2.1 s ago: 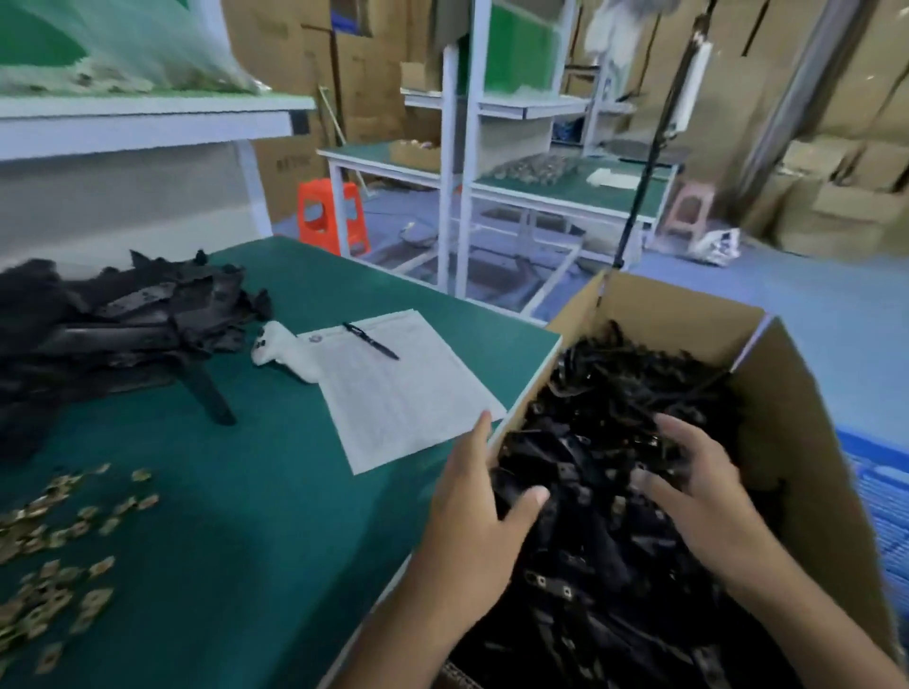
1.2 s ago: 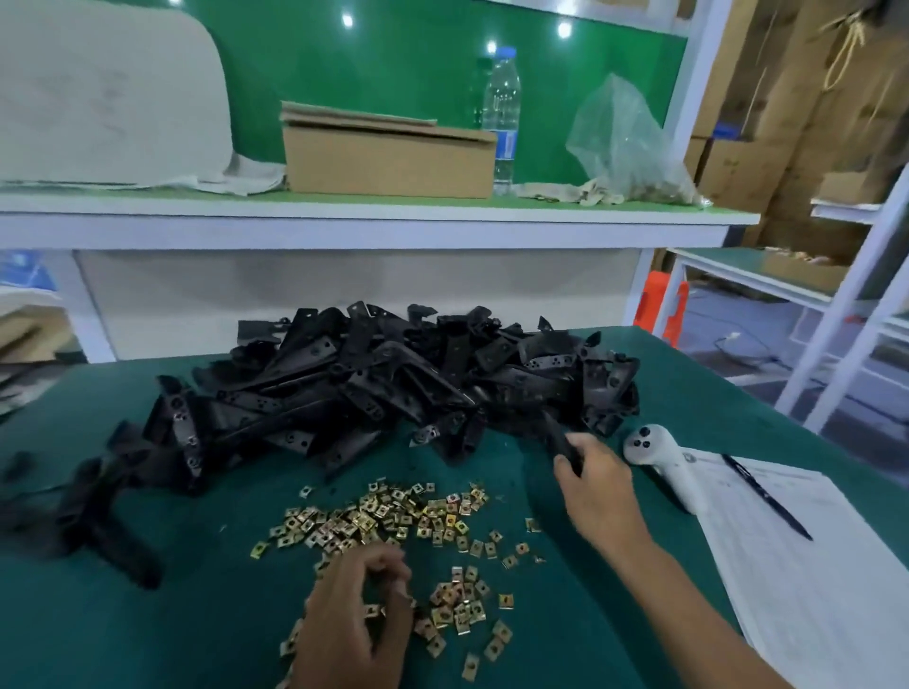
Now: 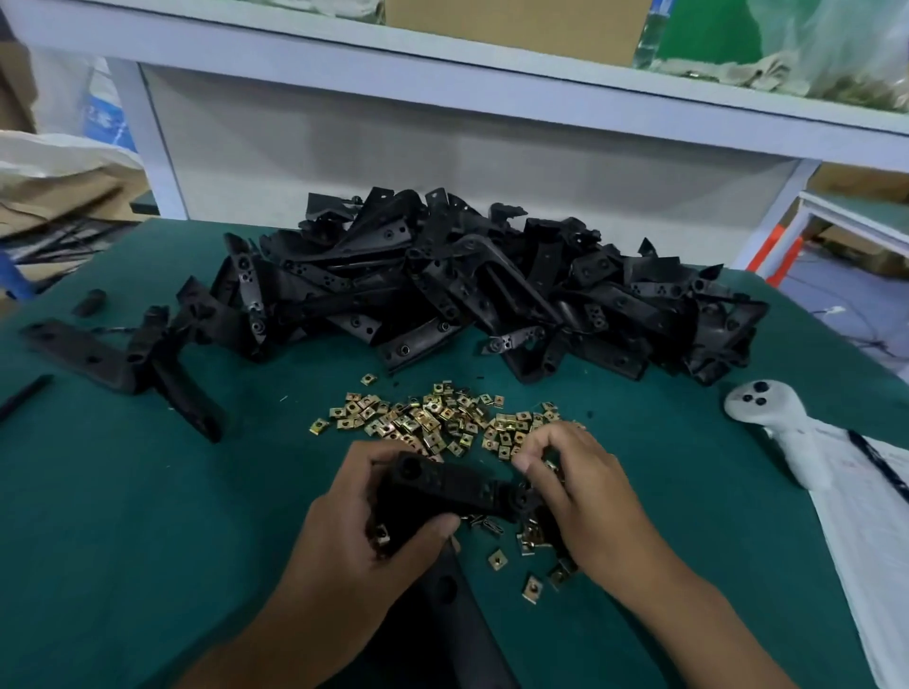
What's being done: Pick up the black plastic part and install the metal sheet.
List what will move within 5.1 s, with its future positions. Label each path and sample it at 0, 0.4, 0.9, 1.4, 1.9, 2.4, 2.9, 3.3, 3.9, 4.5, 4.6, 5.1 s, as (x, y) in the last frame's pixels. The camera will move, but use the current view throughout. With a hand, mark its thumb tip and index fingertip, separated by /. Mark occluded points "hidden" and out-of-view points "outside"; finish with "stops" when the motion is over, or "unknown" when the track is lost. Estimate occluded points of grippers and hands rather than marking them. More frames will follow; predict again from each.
black plastic bracket: (433, 554) (429, 547) (440, 560) (475, 604) (444, 600) (418, 595) (416, 597) (415, 570) (416, 569) (411, 568) stops
brass metal clip: hidden hidden (508, 448) (504, 466) (484, 495) (479, 504) (473, 515) (451, 488) stops
brass metal clip: hidden hidden hidden hidden hidden hidden hidden hidden (507, 463) (490, 504) stops
left hand: (453, 524)/(425, 470) (438, 509)/(413, 460) (448, 504)/(443, 470) (476, 537)/(489, 483) (461, 533)/(472, 484) (453, 507)/(470, 461) (453, 519)/(468, 474) (428, 488)/(440, 446) (426, 491)/(438, 450) (419, 483)/(432, 442) stops
right hand: (514, 460)/(522, 471) (507, 476)/(510, 475) (515, 446)/(489, 446) (495, 480)/(491, 469) (492, 480)/(473, 484) (493, 491)/(485, 490) (483, 504)/(477, 512) (503, 500)/(454, 478) (516, 457)/(493, 446) (490, 487)/(484, 491) (490, 485)/(487, 489) (488, 494)/(482, 496)

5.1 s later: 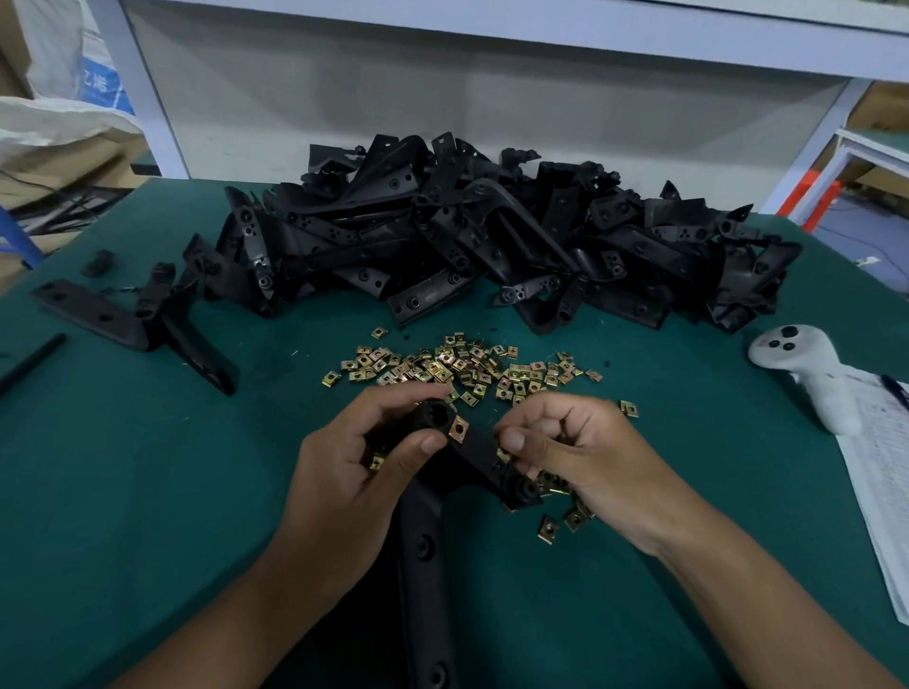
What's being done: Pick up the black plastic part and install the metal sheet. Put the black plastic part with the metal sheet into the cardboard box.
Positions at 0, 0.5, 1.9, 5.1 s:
black plastic bracket: (420, 511) (418, 507) (471, 519) hidden
left hand: (432, 428)/(447, 389) (426, 425)/(439, 380) (457, 450)/(448, 380) unknown
right hand: (502, 438)/(495, 439) (507, 441)/(493, 434) (499, 457)/(501, 420) unknown

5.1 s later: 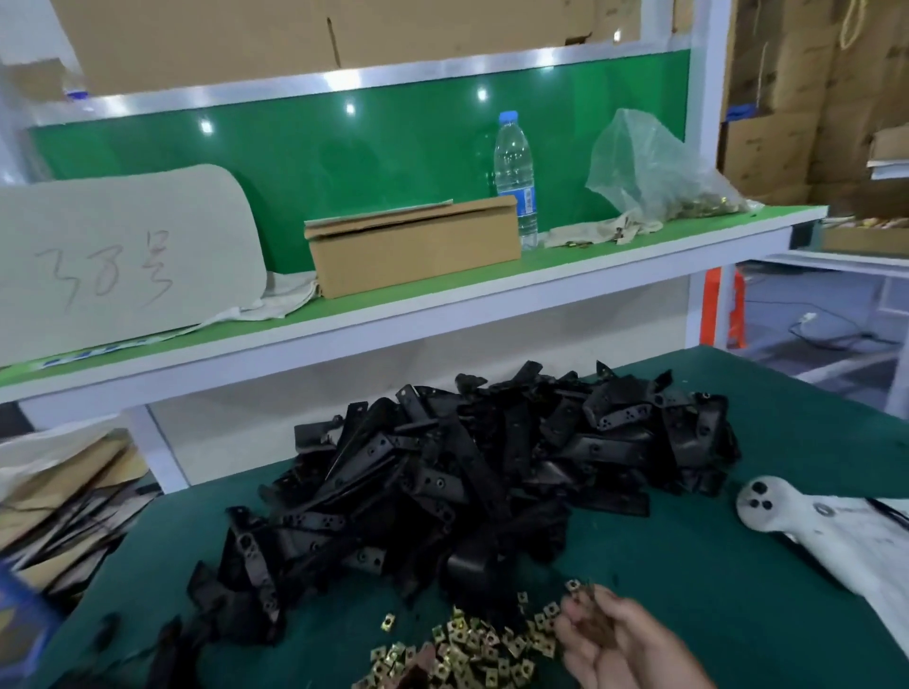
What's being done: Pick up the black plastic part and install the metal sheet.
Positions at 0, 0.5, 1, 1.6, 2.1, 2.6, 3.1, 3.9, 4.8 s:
brass metal clip: hidden hidden hidden (534, 680) outside outside outside outside outside

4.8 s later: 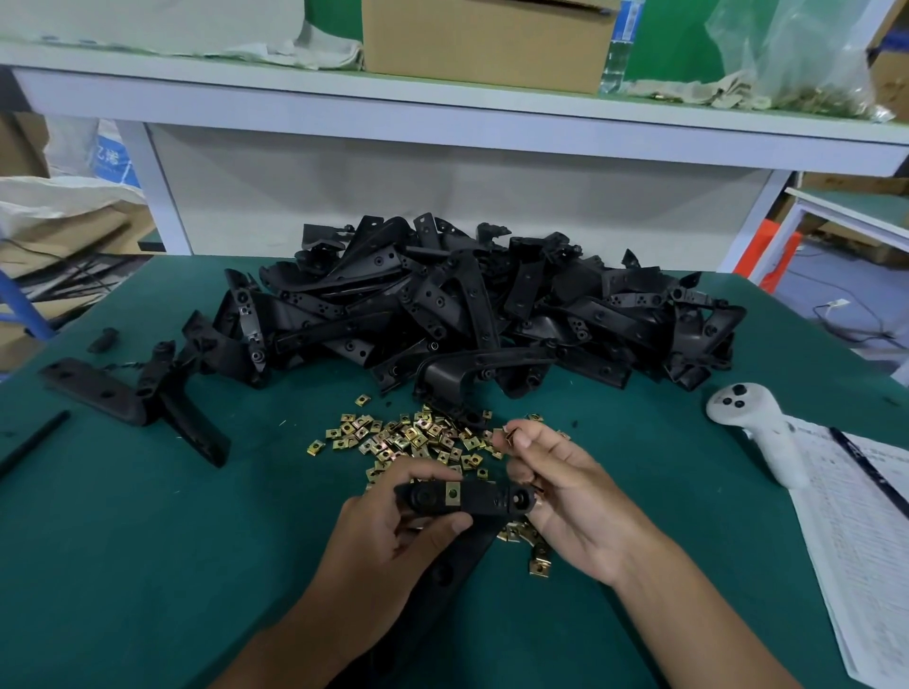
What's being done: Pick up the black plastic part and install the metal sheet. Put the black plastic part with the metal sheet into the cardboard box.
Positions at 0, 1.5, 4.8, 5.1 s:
black plastic bracket: (454, 374) (454, 374) hidden (385, 442)
brass metal clip: (510, 435) (496, 478) hidden hidden
right hand: (510, 443)/(497, 431) (497, 471)/(496, 476) unknown

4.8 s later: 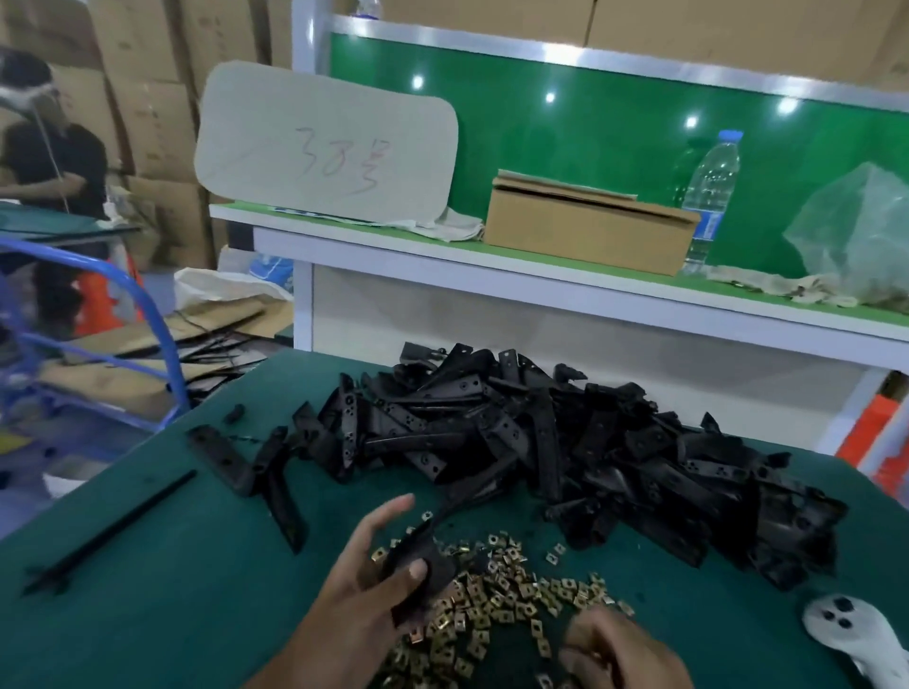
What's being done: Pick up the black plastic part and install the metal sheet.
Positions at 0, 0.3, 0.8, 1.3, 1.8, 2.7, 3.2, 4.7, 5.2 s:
black plastic bracket: hidden (431, 565) (424, 614) (447, 671) outside outside outside outside outside
brass metal clip: hidden (562, 582) (566, 597) (547, 606) (524, 613) (515, 648) (501, 677) (466, 591) (474, 603)
brass metal clip: hidden hidden hidden hidden hidden hidden hidden (530, 623) (519, 652)

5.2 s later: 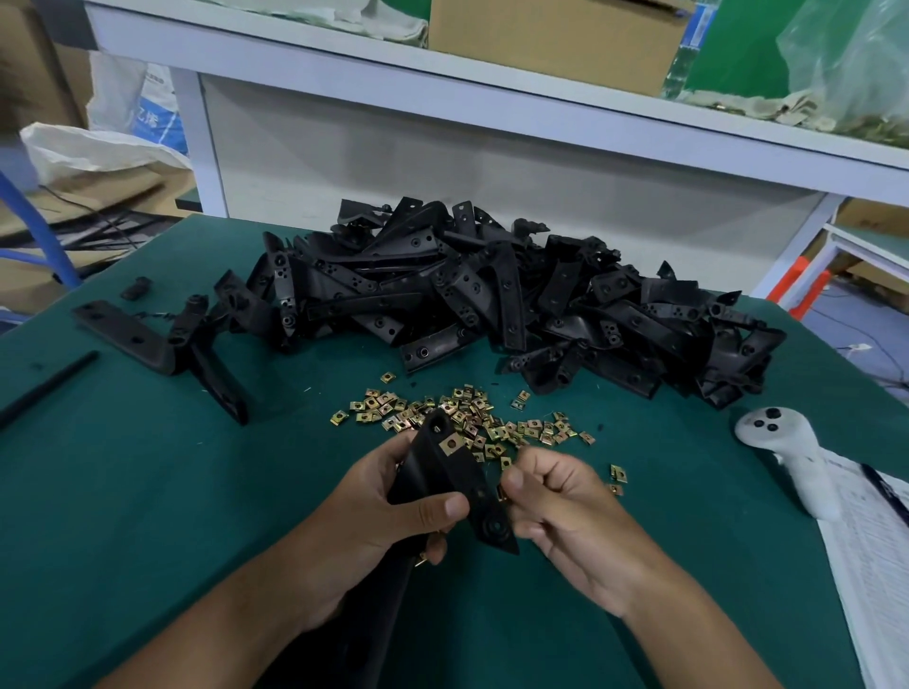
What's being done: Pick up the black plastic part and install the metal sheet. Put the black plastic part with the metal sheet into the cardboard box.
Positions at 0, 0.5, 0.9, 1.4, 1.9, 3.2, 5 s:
black plastic bracket: (405, 547) (404, 564) (404, 567) (441, 520) outside hidden hidden
brass metal clip: (452, 443) (460, 455) (468, 460) (456, 427) outside hidden hidden
brass metal clip: (504, 480) (496, 502) (489, 519) (502, 453) outside hidden hidden
left hand: (477, 508)/(465, 470) (480, 521)/(471, 467) (485, 526)/(468, 471) (435, 437)/(462, 441) outside unknown
right hand: (507, 478)/(530, 505) (494, 479)/(518, 517) (475, 503)/(512, 528) (517, 473)/(505, 457) outside unknown

